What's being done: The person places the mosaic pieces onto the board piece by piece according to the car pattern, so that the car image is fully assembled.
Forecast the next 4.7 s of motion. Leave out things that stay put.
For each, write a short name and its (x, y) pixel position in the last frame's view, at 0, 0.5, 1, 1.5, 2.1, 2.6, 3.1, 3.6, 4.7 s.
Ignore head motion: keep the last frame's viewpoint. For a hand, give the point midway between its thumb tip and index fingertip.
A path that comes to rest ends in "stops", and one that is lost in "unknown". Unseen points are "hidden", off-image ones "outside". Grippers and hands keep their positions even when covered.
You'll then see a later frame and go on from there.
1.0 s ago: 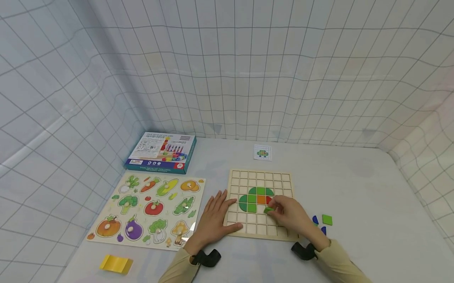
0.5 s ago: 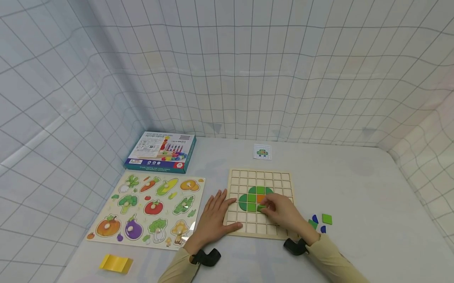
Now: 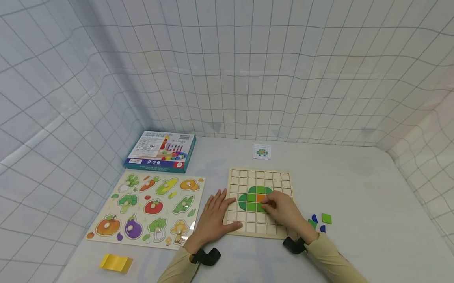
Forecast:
light green square tile: (326, 219) (326, 219) (326, 219) (326, 219) (326, 219) (326, 218) (327, 218) (325, 212) (280, 203)
right hand: (254, 207) (255, 208) (257, 209) (284, 198) (310, 203) (317, 213) (316, 217) (315, 213) (274, 205)

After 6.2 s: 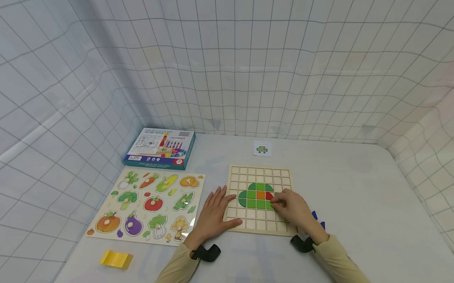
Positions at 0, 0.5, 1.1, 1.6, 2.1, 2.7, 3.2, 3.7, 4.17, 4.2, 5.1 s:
dark green quarter-circle tile: (311, 221) (311, 221) (311, 221) (311, 219) (311, 220) (310, 220) (309, 220) (306, 216) (293, 205) (292, 205) (279, 205)
right hand: (264, 204) (275, 204) (314, 207) (305, 221) (307, 224) (305, 222) (304, 223) (301, 219) (286, 205) (286, 204) (274, 204)

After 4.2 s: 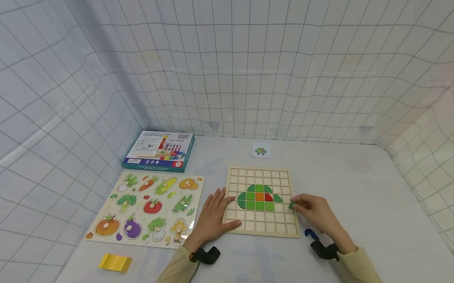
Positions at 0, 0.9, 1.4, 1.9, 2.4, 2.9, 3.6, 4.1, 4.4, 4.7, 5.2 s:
dark green quarter-circle tile: (292, 206) (278, 206) stops
right hand: (285, 205) (273, 205) (272, 205) (272, 208) (272, 207) (278, 207) (308, 212) (303, 213) (302, 212) (303, 213) (304, 215)

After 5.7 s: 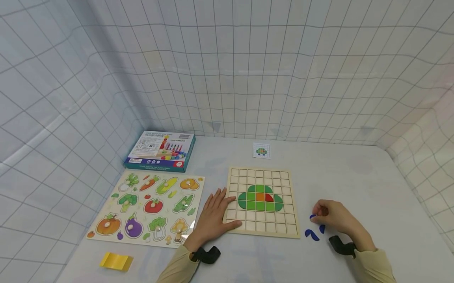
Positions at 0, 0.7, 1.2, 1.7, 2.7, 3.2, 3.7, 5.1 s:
blue semicircle tile: (312, 216) (291, 212) (257, 212) (249, 214) stops
right hand: (305, 217) (283, 214) (251, 214) (242, 215) (246, 215) (279, 211) (310, 222) (312, 228)

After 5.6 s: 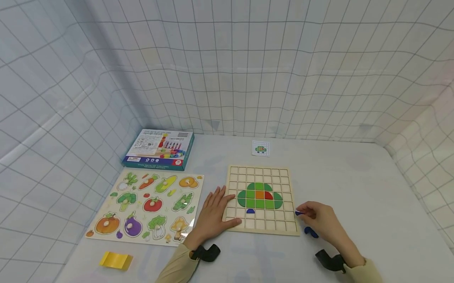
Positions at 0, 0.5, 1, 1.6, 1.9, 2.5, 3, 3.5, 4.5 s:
blue semicircle tile: (299, 213) (257, 215) (248, 214) stops
right hand: (290, 214) (251, 217) (243, 216) (243, 214) (243, 214) (243, 214) (258, 212) (298, 212) (306, 227)

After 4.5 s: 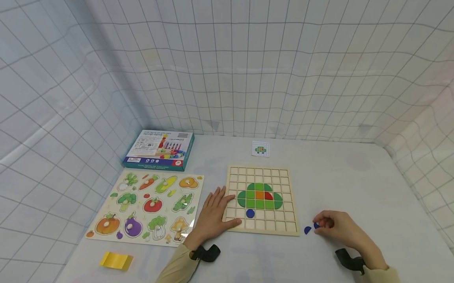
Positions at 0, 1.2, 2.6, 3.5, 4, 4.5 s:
blue semicircle tile: (316, 226) (317, 220) (269, 211) stops
right hand: (306, 227) (306, 221) (261, 213) (261, 214) (261, 214) (262, 202)

